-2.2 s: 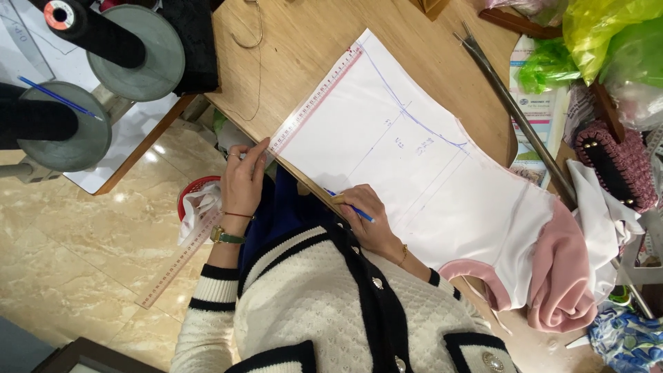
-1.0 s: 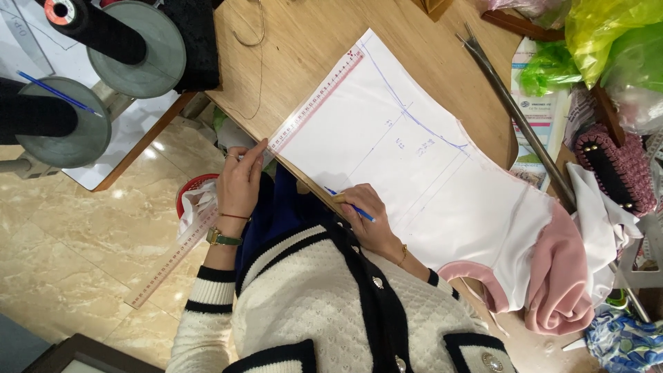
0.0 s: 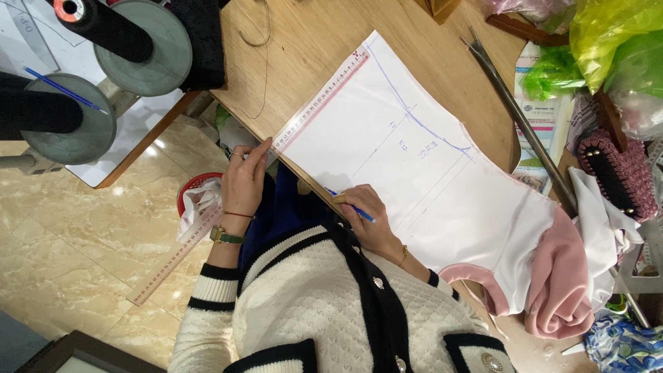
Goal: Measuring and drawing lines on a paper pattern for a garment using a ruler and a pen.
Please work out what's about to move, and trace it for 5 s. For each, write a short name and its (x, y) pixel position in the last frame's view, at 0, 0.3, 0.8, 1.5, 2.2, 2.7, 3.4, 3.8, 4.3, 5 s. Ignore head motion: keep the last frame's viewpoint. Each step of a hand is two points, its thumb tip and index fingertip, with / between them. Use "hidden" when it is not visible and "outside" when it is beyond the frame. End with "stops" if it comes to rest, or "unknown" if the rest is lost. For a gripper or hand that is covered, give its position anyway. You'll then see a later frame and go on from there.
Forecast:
long clear ruler with red markings: (252, 174) (251, 175) (246, 183) (251, 181) (363, 16) (330, 22) (326, 0) outside outside (395, 195)
blue ballpoint pen: (352, 206) (357, 188) (395, 63) (419, 69) (434, 153) (468, 131) (435, 101) (418, 82) outside (431, 249)
left hand: (261, 159)/(271, 141) (262, 159)/(271, 142) (265, 161)/(271, 143) (265, 159)/(272, 141) outside (312, 12)/(305, 4) outside outside outside (386, 167)/(381, 163)
right hand: (341, 204)/(335, 202) (345, 185)/(339, 188) (394, 56)/(383, 55) (415, 65)/(402, 60) (408, 142)/(423, 146) (461, 119)/(450, 121) (426, 95)/(425, 102) (412, 81)/(412, 91) outside (408, 234)/(418, 242)

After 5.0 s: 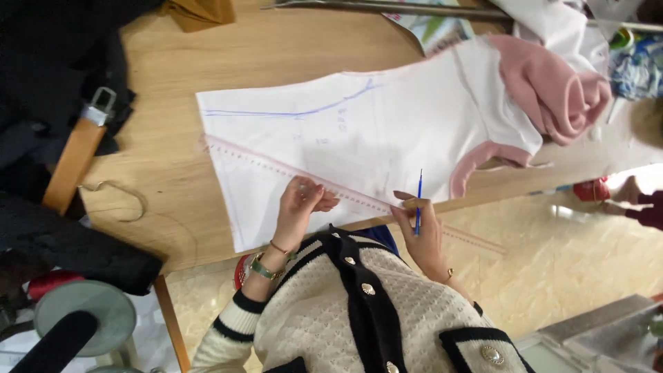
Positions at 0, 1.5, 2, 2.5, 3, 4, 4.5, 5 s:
long clear ruler with red markings: (352, 196) (289, 126) (277, 128) (284, 123) (283, 122) (273, 125) (271, 126) (263, 123)
blue ballpoint pen: (418, 202) (525, 96) (497, 43) (498, 43) (500, 56) (511, 40) (477, 42) (408, 67)
left hand: (322, 189)/(317, 186) (227, 147)/(227, 146) (218, 148)/(218, 147) (232, 142)/(225, 140) (238, 139)/(225, 140) (248, 132)/(232, 135) (249, 134)/(235, 137) (238, 134)/(221, 137)
right hand: (392, 210)/(405, 206) (531, 94)/(517, 95) (466, 58)/(477, 58) (464, 59)/(478, 55) (469, 70)/(480, 67) (532, 33)/(507, 32) (484, 32)/(480, 40) (413, 61)/(408, 64)

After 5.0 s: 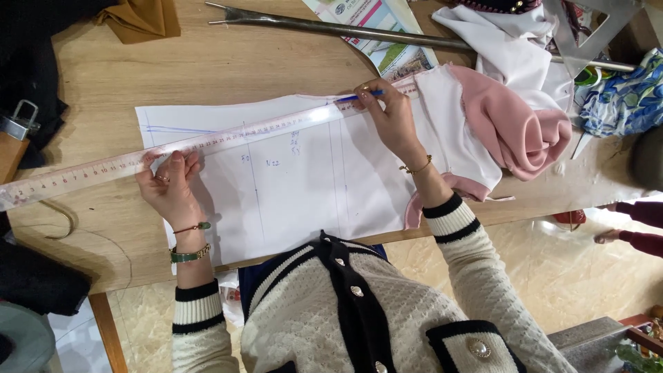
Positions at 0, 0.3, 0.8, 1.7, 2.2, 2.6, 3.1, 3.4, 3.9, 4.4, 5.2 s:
long clear ruler with red markings: (205, 143) (202, 139) (204, 140) (206, 138) (207, 138) (207, 141) (240, 177) (298, 205) (345, 253) (339, 249) (351, 246)
blue ballpoint pen: (357, 97) (352, 98) (362, 95) (413, 83) (433, 80) (342, 105) (429, 156) (407, 211) (371, 284) (363, 294) hidden
left hand: (176, 154)/(157, 157) (173, 146)/(156, 147) (175, 146)/(157, 149) (174, 150)/(160, 150) (176, 153)/(162, 151) (176, 150)/(160, 152) (197, 179)/(185, 176) (274, 197)/(280, 192) (331, 228)/(338, 232) (318, 211)/(325, 215) (325, 185)/(330, 171)
right hand: (362, 92)/(358, 94) (354, 93)/(352, 96) (363, 91)/(361, 93) (413, 78)/(410, 80) (437, 76)/(435, 80) (334, 108)/(334, 103) (457, 161)/(427, 150) (411, 226)/(401, 211) (352, 267)/(357, 265) (354, 278)/(369, 271) (356, 285)/(372, 282)

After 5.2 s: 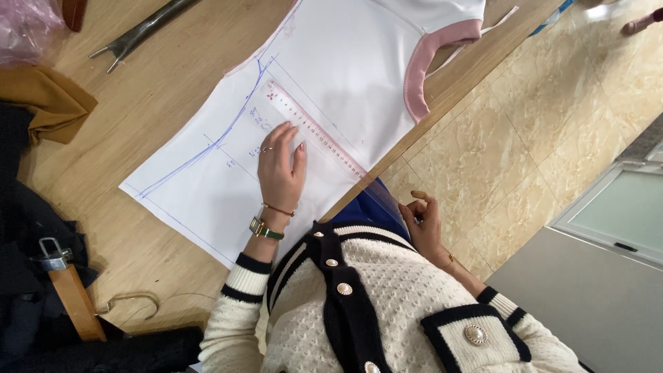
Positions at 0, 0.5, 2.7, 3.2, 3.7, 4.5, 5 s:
long clear ruler with red markings: (368, 178) (366, 176) (329, 90) (339, 92) stops
loose white fabric piece: hidden hidden outside outside outside (198, 60) (184, 74)
left hand: (302, 143)/(298, 127) (316, 139)/(299, 109) (314, 96)/(303, 83) outside (202, 58)/(175, 52) (229, 154)/(218, 151) (231, 134)/(236, 138)
right hand: (402, 207)/(415, 195) (397, 202)/(410, 189) outside outside outside (139, 87)/(88, 70) (99, 41)/(75, 27)

